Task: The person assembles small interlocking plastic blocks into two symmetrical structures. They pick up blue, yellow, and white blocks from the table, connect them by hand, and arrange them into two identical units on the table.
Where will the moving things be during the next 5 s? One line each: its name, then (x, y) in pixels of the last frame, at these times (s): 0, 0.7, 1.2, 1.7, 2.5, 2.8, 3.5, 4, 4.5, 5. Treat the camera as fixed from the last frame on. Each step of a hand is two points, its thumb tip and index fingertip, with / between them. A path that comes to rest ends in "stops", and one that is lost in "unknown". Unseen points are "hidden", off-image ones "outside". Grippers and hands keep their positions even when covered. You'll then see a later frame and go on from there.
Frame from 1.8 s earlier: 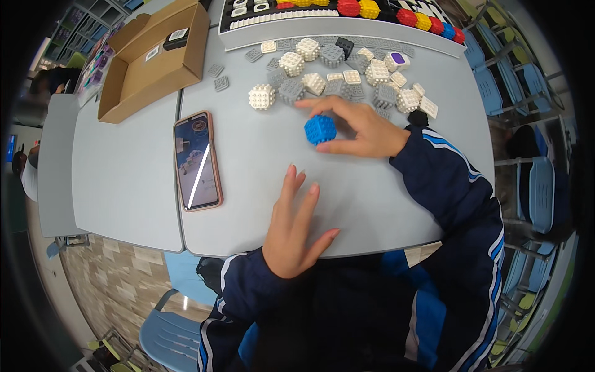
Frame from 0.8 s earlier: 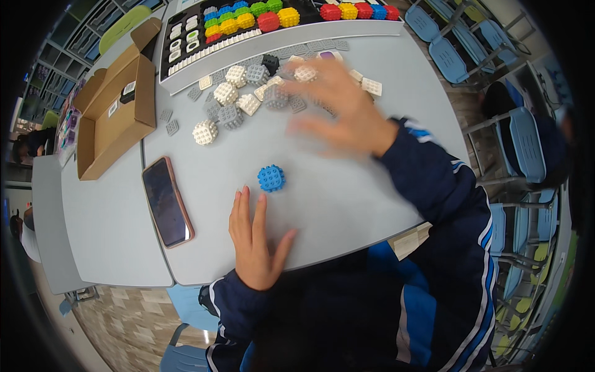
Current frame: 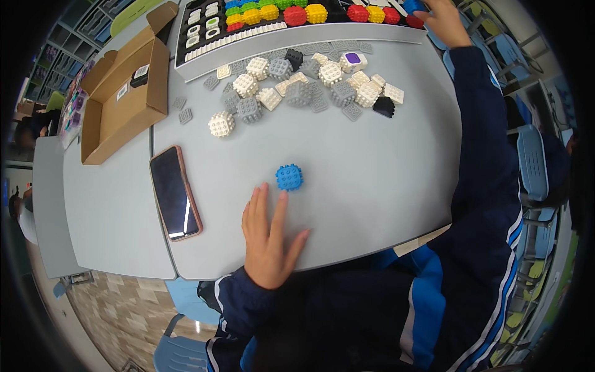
blue studded block: (289, 177) (289, 177) (289, 177) (289, 177) (289, 177) (289, 177) (289, 177) (289, 177) (284, 160) (290, 145)
blue studded block: (412, 7) (339, 167) (339, 164) (339, 164) (339, 164) (339, 164) (339, 164) (339, 164) (331, 151) (315, 142)
blue studded block: hidden hidden hidden hidden hidden hidden (302, 220) (291, 203) (291, 185) (293, 170)
blue studded block: hidden hidden hidden hidden hidden hidden hidden (345, 199) (342, 174) (320, 165)
left hand: (299, 232)/(282, 192) (305, 231)/(286, 189) (306, 232)/(279, 189) (317, 247)/(294, 200) (311, 243)/(295, 199) (301, 246)/(254, 205) (290, 229)/(291, 207) (277, 219)/(272, 193) (289, 202)/(293, 159) (295, 185)/(286, 138)
right hand: (415, 19)/(408, 0) (348, 183)/(337, 155) (292, 19)/outside (245, 7)/(243, 1) outside outside (315, 223)/(303, 211) (342, 215)/(342, 188) (336, 190)/(326, 147) (319, 184)/(309, 135)

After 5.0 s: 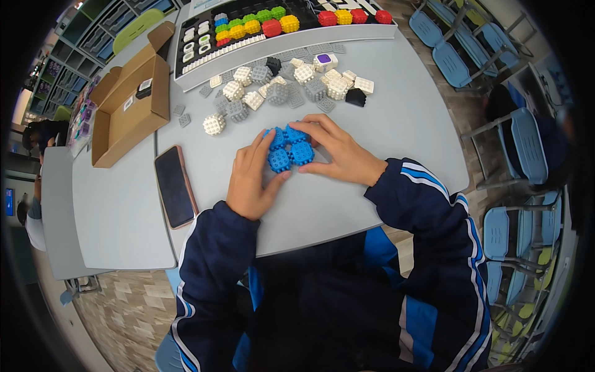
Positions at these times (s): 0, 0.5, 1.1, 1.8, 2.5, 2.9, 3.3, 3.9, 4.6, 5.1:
yellow studded block: (289, 23) (289, 23) (287, 28) (277, 186) (288, 184) stops
yellow studded block: (343, 17) (343, 17) (341, 21) (325, 171) (312, 178) stops
left hand: (283, 175)/(272, 132) (263, 179)/(243, 121) (287, 39)/(281, 21) (273, 204)/(264, 168) (275, 211)/(265, 180) (178, 187)/(170, 170) (181, 186)/(185, 173) (145, 214)/(156, 186) (168, 214)/(161, 197) (179, 190)/(181, 169)
right hand: (304, 172)/(291, 128) (335, 129)/(329, 76) (343, 30)/(335, 16) (336, 189)/(322, 153) (318, 198)/(319, 166) (320, 199)/(321, 166) (323, 196)/(322, 165) (327, 193)/(326, 161) stops

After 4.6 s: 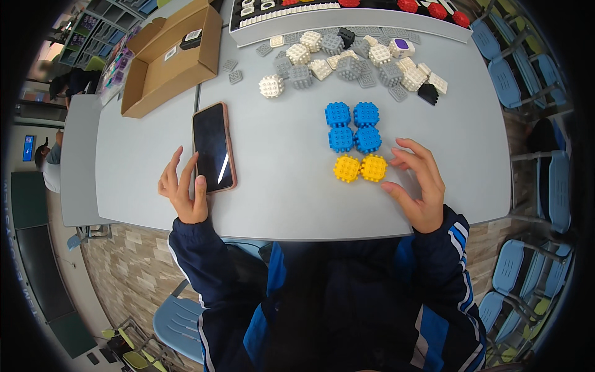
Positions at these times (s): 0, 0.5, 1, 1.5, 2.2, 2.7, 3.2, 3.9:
left hand: (200, 176)/(195, 155) (217, 151)/(222, 128) (221, 154)/(222, 130) (218, 148)/(225, 125) (208, 203)/(212, 187) (339, 194)/(332, 159) (338, 194)/(341, 170) (335, 194)/(335, 167)
right hand: (384, 184)/(394, 152) (383, 183)/(389, 151) (383, 184)/(388, 152) (381, 186)/(386, 153) (384, 186)/(391, 158) (377, 189)/(381, 159) (385, 186)/(379, 162) (396, 90)/(382, 61)

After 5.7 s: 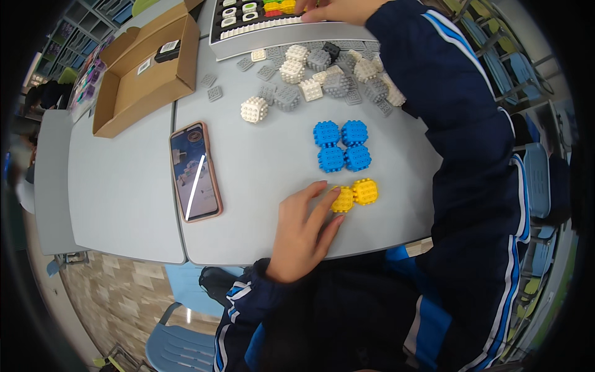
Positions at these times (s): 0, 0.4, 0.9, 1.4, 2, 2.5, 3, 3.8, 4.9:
yellow studded block: (341, 199) (342, 196) (340, 197) (340, 201) (338, 203) (334, 208) stops
small white connector plate: hidden hidden hidden hidden (349, 64) (335, 190) (331, 192) (332, 194) (329, 198)
left hand: (336, 220)/(336, 190) (335, 215)/(337, 186) (332, 214)/(332, 187) (333, 218)/(333, 191) (330, 220)/(331, 191) (324, 223)/(321, 195) (325, 224)/(321, 200) (326, 225)/(321, 192) (326, 227)/(323, 191)
right hand: (304, 21)/(294, 13) (370, 55)/(361, 44) (376, 70)/(370, 60) (343, 70)/(330, 63) (360, 69)/(355, 56) (357, 197)/(348, 185) (352, 200)/(339, 191) (351, 197)/(337, 189) (348, 220)/(332, 192)

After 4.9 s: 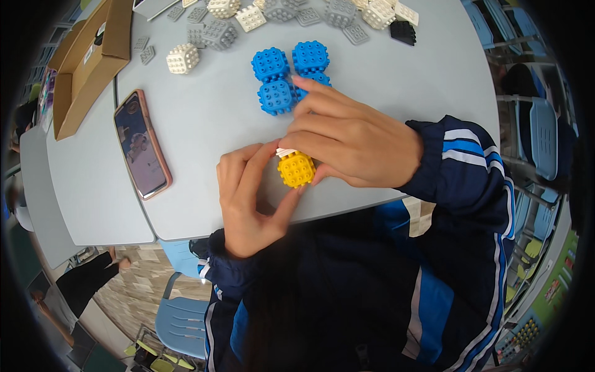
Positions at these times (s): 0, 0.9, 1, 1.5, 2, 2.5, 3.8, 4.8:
yellow studded block: (296, 169) (287, 199) (289, 203) (289, 209) (286, 174) (279, 155) (268, 152) (268, 152)
yellow studded block: (334, 132) (334, 132) (334, 132) (334, 132) (334, 132) (334, 132) (336, 155) (339, 158)
small white connector plate: (286, 152) (271, 185) (275, 188) (279, 195) (277, 154) (278, 137) (266, 138) (266, 138)
left hand: (292, 186)/(278, 144) (300, 199)/(257, 171) (306, 203)/(260, 176) (298, 200)/(270, 180) (295, 184)/(265, 150) (286, 167)/(262, 133) (332, 171)/(322, 142) (323, 177)/(317, 146)
right hand: (317, 177)/(287, 145) (289, 195)/(269, 166) (288, 204)/(271, 173) (298, 210)/(285, 180) (297, 188)/(283, 148) (368, 4)/outside outside (345, 138)/(332, 130)

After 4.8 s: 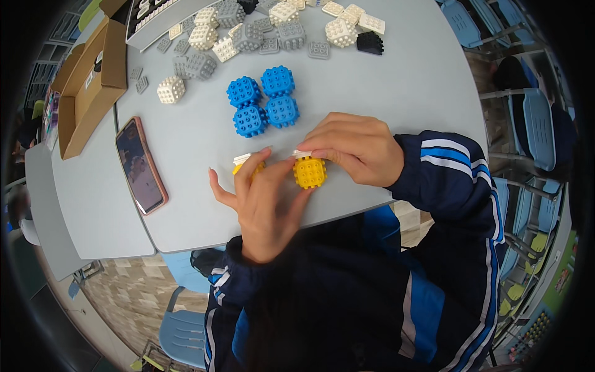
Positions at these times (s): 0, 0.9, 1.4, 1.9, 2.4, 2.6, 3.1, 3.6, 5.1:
yellow studded block: (310, 172) (308, 172) (310, 170) (310, 179) (314, 177) (315, 178) (309, 188) (307, 193) (312, 196)
small white connector plate: (303, 153) (305, 153) (307, 150) (313, 156) (310, 153) (311, 154) (307, 165) (300, 170) (303, 175)
left hand: (303, 191)/(291, 163) (302, 190)/(289, 158) (304, 189)/(292, 158) (310, 189)/(300, 148) (322, 186)/(300, 149) (323, 188)/(303, 153) (317, 196)/(299, 161) (313, 202)/(296, 166) (320, 207)/(297, 171)
right hand: (317, 154)/(302, 147) (324, 146)/(300, 141) (329, 140)/(304, 136) (330, 146)/(307, 142) (333, 175)/(309, 136) (335, 184)/(311, 143) (331, 192)/(307, 155) (325, 200)/(304, 162) (335, 218)/(297, 164)

